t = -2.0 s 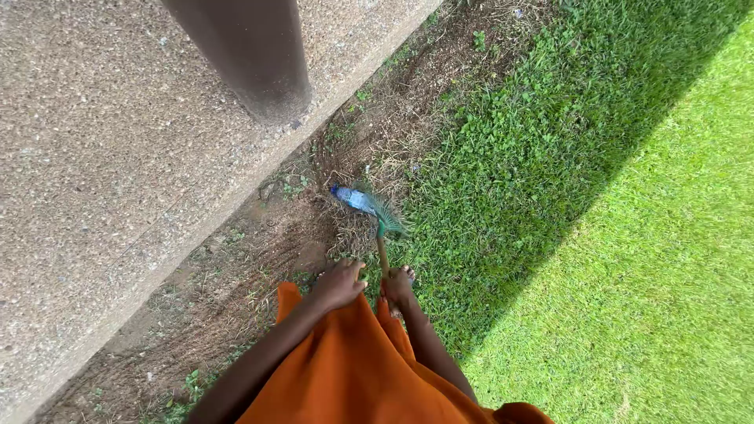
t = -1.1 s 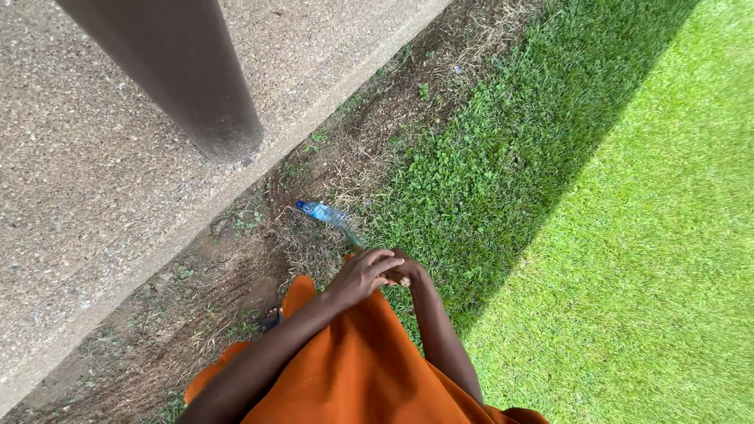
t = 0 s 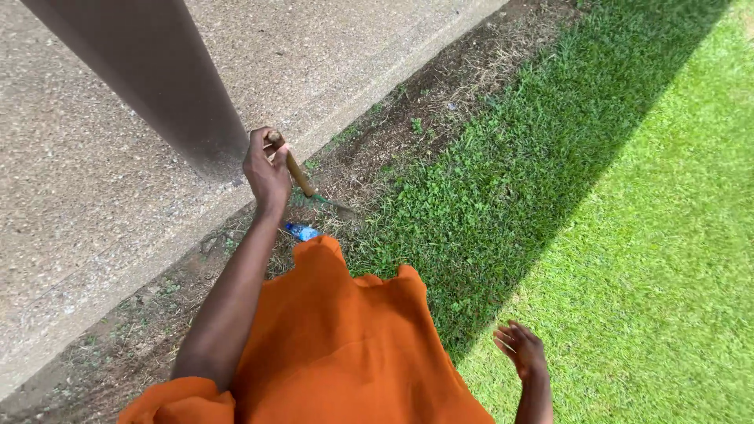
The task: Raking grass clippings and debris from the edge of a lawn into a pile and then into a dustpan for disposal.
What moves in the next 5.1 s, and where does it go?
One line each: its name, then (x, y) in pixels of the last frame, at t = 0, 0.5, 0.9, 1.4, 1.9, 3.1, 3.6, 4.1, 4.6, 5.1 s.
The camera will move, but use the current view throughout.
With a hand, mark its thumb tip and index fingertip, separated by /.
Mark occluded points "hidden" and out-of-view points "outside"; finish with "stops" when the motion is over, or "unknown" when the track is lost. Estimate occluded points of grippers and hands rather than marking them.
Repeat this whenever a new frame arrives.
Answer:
green fan rake with wooden handle: (310, 192) (276, 158) (261, 131) (242, 136) (231, 150) (309, 84) hidden hidden hidden hidden
left hand: (286, 146)/(275, 133) (266, 121)/(253, 114) (249, 114)/(239, 109) (220, 123)/(221, 121) (206, 131)/(194, 131) (443, 28)/(425, 4) (511, 2)/outside outside outside outside
right hand: (515, 327)/(509, 319) (523, 273)/(517, 268) (360, 112)/(356, 114) (278, 117)/(271, 113) (277, 114)/(269, 108) (490, 44)/(510, 17) (557, 44)/(578, 28) (578, 9)/outside outside outside

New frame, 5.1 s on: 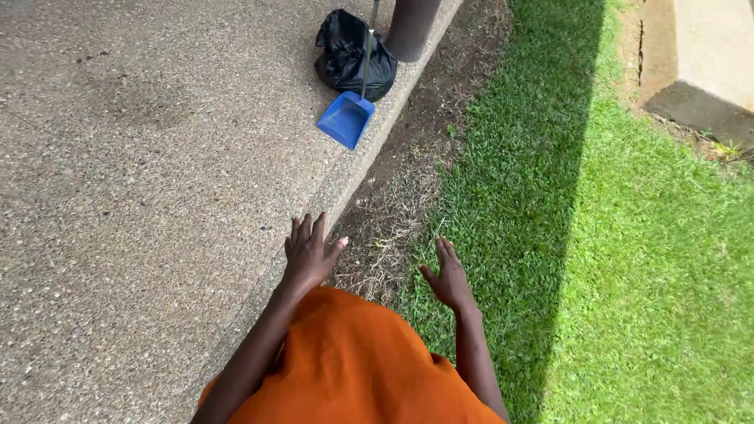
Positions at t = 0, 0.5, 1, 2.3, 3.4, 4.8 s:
blue long-handled dustpan: (346, 119) (346, 119) (346, 119) (346, 119) (348, 120) (314, 203)
left hand: (343, 243)/(322, 213) (403, 170)/(381, 147) (423, 111)/(408, 92) (374, 4)/outside (387, 3)/outside (359, 68)/(351, 76)
right hand: (420, 267)/(441, 237) (463, 193)/(478, 171) (490, 167)/(509, 152) (428, 12)/outside outside (372, 77)/(354, 72)

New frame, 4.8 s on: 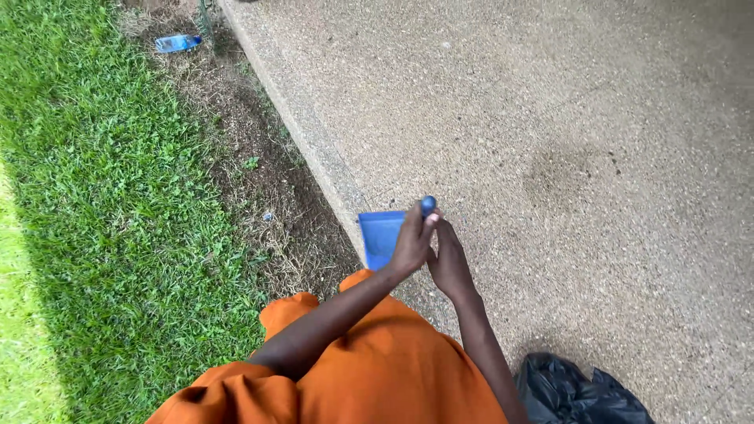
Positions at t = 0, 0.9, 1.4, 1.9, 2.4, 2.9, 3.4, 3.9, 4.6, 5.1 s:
blue long-handled dustpan: (382, 238) (261, 210) (272, 193) (255, 162) (209, 111) (169, 99) (150, 40) (169, 25) (144, 17) (151, 46)
left hand: (436, 216)/(434, 212) (196, 164)/(203, 183) (178, 166)/(190, 178) (166, 77)/(178, 96) (144, 24)/(141, 23) outside outside outside outside outside
right hand: (428, 245)/(435, 212) (533, 319)/(544, 310) (474, 208)/(479, 197) (234, 117)/(226, 87) (177, 81)/(173, 72) (141, 30)/(134, 16) outside outside outside outside

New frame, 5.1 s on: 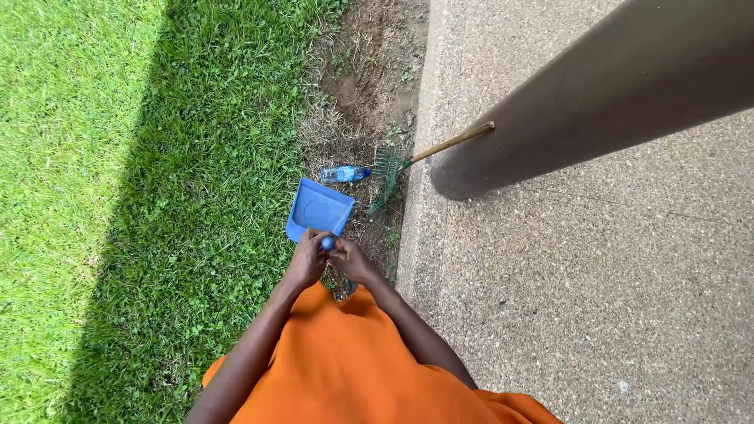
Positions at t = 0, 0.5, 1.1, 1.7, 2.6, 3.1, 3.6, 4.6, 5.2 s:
green fan rake with wooden handle: (415, 159) (415, 159) (415, 159) (415, 159) (415, 159) (415, 159) (415, 159) (406, 170) (381, 189)
blue long-handled dustpan: (319, 213) (325, 209) (334, 196) stops
left hand: (327, 255)/(334, 243) (340, 225)/(340, 211) (344, 216)/(331, 202) (347, 213)/(327, 197) (281, 228)/(265, 206) (202, 233)/(196, 202) (281, 179)/(284, 146) (321, 124)/(322, 104) (295, 100)/(303, 87)
right hand: (326, 256)/(322, 246) (335, 233)/(331, 223) (365, 228)/(366, 213) (409, 218)/(411, 206) (397, 233)/(401, 220) (380, 249)/(389, 234) (434, 194)/(452, 183) (456, 157)/(458, 159) (389, 205)/(387, 207)

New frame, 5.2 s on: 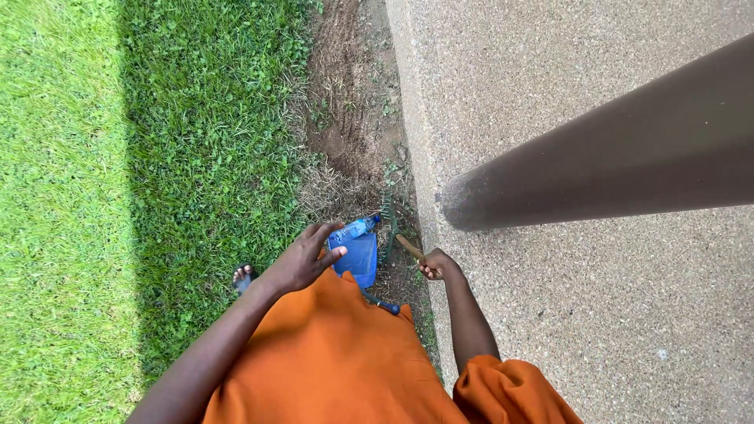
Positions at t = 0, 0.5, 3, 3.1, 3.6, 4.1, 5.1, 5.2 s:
green fan rake with wooden handle: (401, 239) (394, 199) (349, 14) outside outside outside outside outside
left hand: (344, 250)/(340, 223) (232, 194)/(235, 162) outside outside outside outside outside outside
right hand: (422, 264)/(420, 267) (388, 289)/(398, 279) (322, 32)/(328, 46) (329, 16)/(334, 30) outside outside outside outside

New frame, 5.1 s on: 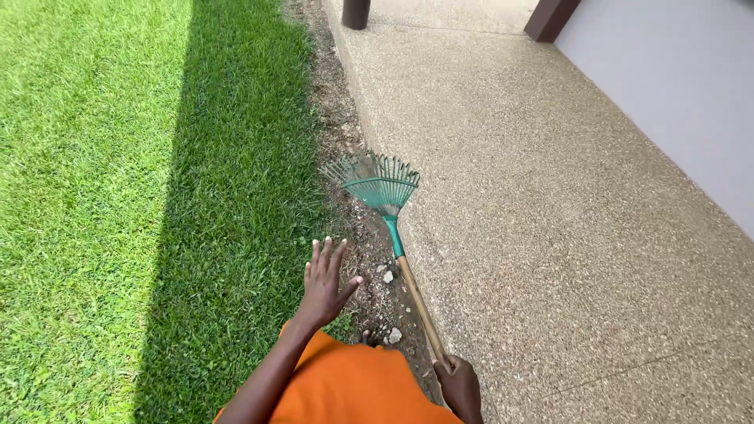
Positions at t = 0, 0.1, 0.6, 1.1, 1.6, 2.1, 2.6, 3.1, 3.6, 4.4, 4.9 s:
green fan rake with wooden handle: (402, 260) (401, 253) (394, 206) (397, 190) (399, 166) (389, 115) (384, 82) (383, 65) (379, 68) (355, 24) (345, 2)
left hand: (361, 281)/(343, 242) (357, 267)/(339, 230) (364, 178)/(348, 150) (378, 151)/(363, 125) (371, 96)/(354, 71) (357, 70)/(342, 48) (354, 32)/(338, 14) (359, 16)/(349, 1) (354, 8)/outside outside outside
right hand: (437, 363)/(440, 368) (435, 347)/(438, 354) (428, 270)/(431, 277) (433, 249)/(433, 254) (424, 214)/(427, 219) (412, 158)/(414, 165) (413, 113)/(416, 119) (412, 92)/(416, 99) (406, 93)/(409, 98) (377, 43)/(378, 48) (371, 18)/(373, 22)

